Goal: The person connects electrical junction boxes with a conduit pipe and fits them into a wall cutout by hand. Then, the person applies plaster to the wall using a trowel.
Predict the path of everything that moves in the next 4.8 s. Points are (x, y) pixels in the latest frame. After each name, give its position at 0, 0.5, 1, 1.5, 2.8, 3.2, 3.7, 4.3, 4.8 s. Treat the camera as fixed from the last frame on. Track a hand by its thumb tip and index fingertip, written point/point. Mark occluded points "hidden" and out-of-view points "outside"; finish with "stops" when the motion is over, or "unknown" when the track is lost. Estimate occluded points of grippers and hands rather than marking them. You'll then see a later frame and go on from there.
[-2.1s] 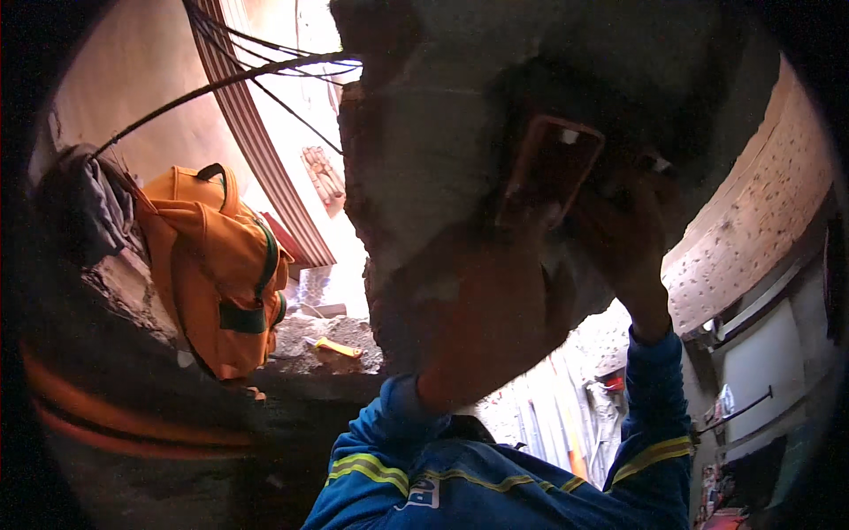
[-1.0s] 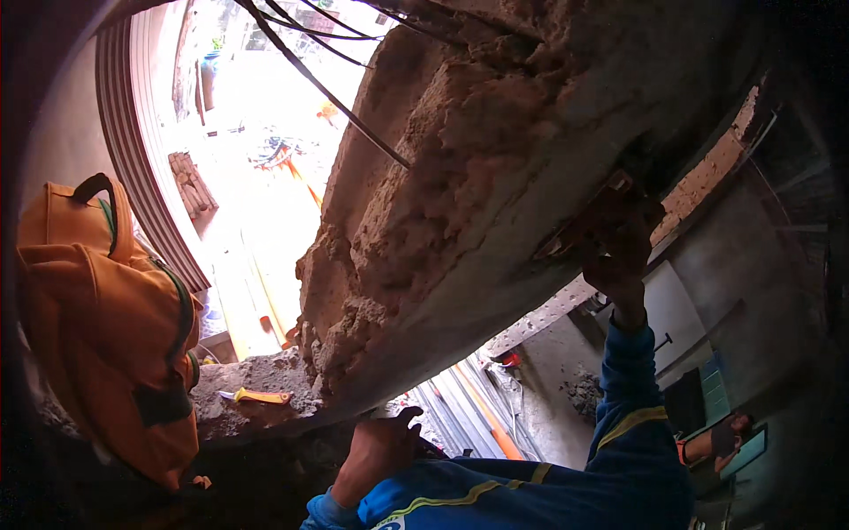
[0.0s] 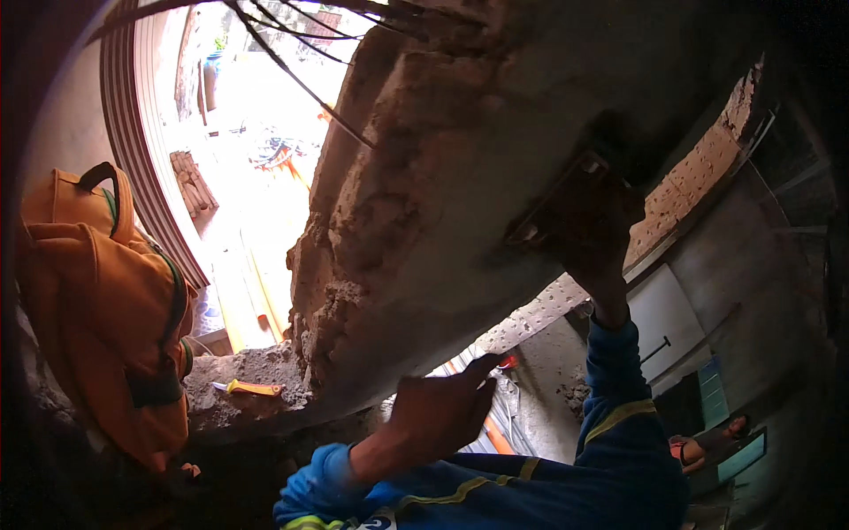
red rectangular junction box: (557, 201) (554, 194) (503, 159) (501, 170) (502, 171) (505, 174) (517, 174) (497, 155) (495, 132)
red rectangular junction box: hidden (592, 208) (547, 190) (576, 202) (546, 204) (557, 198) (544, 184) (598, 206) (576, 184)
left hand: (487, 384)/(491, 354) (559, 259)/(549, 230) (505, 214)/(490, 194) (503, 206)/(478, 191) (478, 203)/(454, 197) (470, 216)/(453, 210) (481, 209)/(463, 217) (446, 180)/(420, 174) (440, 120)/(416, 92)
right hand: (552, 226)/(561, 200) (571, 233)/(598, 205) (488, 273)/(498, 210) (501, 286)/(520, 201) (485, 294)/(491, 227) (492, 290)/(492, 243) (471, 234)/(471, 216) (528, 284)/(519, 249) (477, 245)/(476, 219)

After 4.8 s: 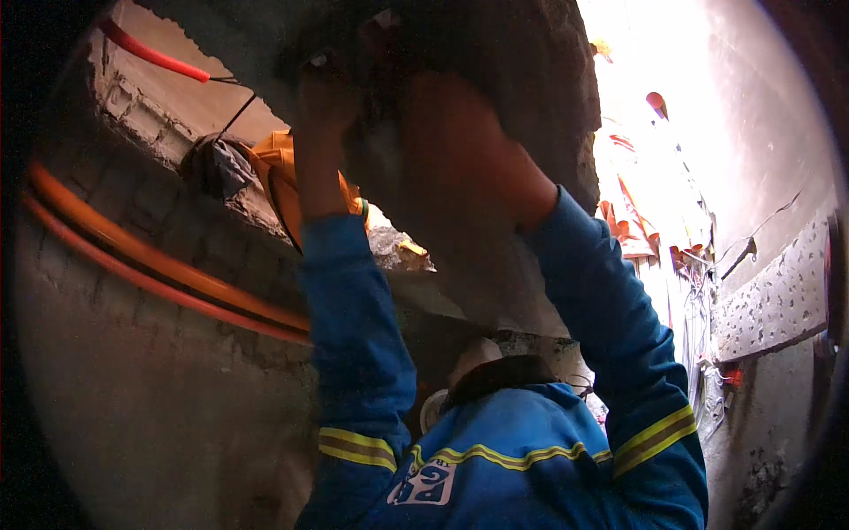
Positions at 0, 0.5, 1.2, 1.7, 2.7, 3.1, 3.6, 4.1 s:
red rectangular junction box: (326, 72) hidden hidden hidden (355, 79) stops
red rectangular junction box: (389, 46) hidden hidden hidden (426, 46) stops
left hand: (370, 57)/(353, 54) (372, 61)/(353, 48) (376, 69)/(359, 44) (363, 63)/(339, 59) (399, 355)/(402, 360) (460, 439)/(460, 439) (444, 366)/(445, 365) (442, 342)/(441, 342)
right hand: (413, 119)/(416, 101) (399, 95)/(387, 48) (407, 103)/(392, 89) (409, 89)/(386, 44) (553, 337)/(552, 324) (617, 380)/(625, 372) (592, 310)/(596, 302) (557, 331)/(566, 324)

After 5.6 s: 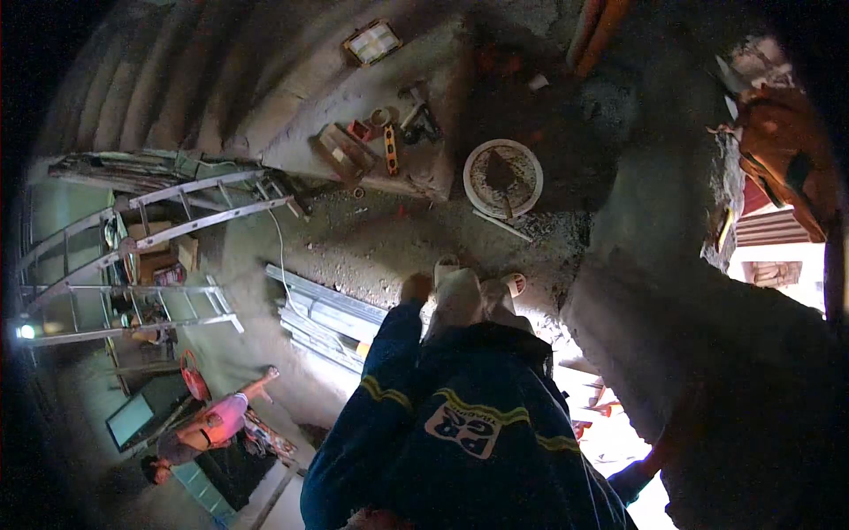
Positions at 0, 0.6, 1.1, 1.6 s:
wooden plastering float: (345, 154) (345, 154) (305, 153) (280, 170)
left hand: (430, 278)/(427, 279) (353, 302)/(354, 302) (302, 169)/(302, 165) (295, 166)/(304, 168)
right hand: (644, 370)/(655, 362) (513, 287)/(520, 278) (468, 276)/(482, 273) (514, 221)/(525, 221)

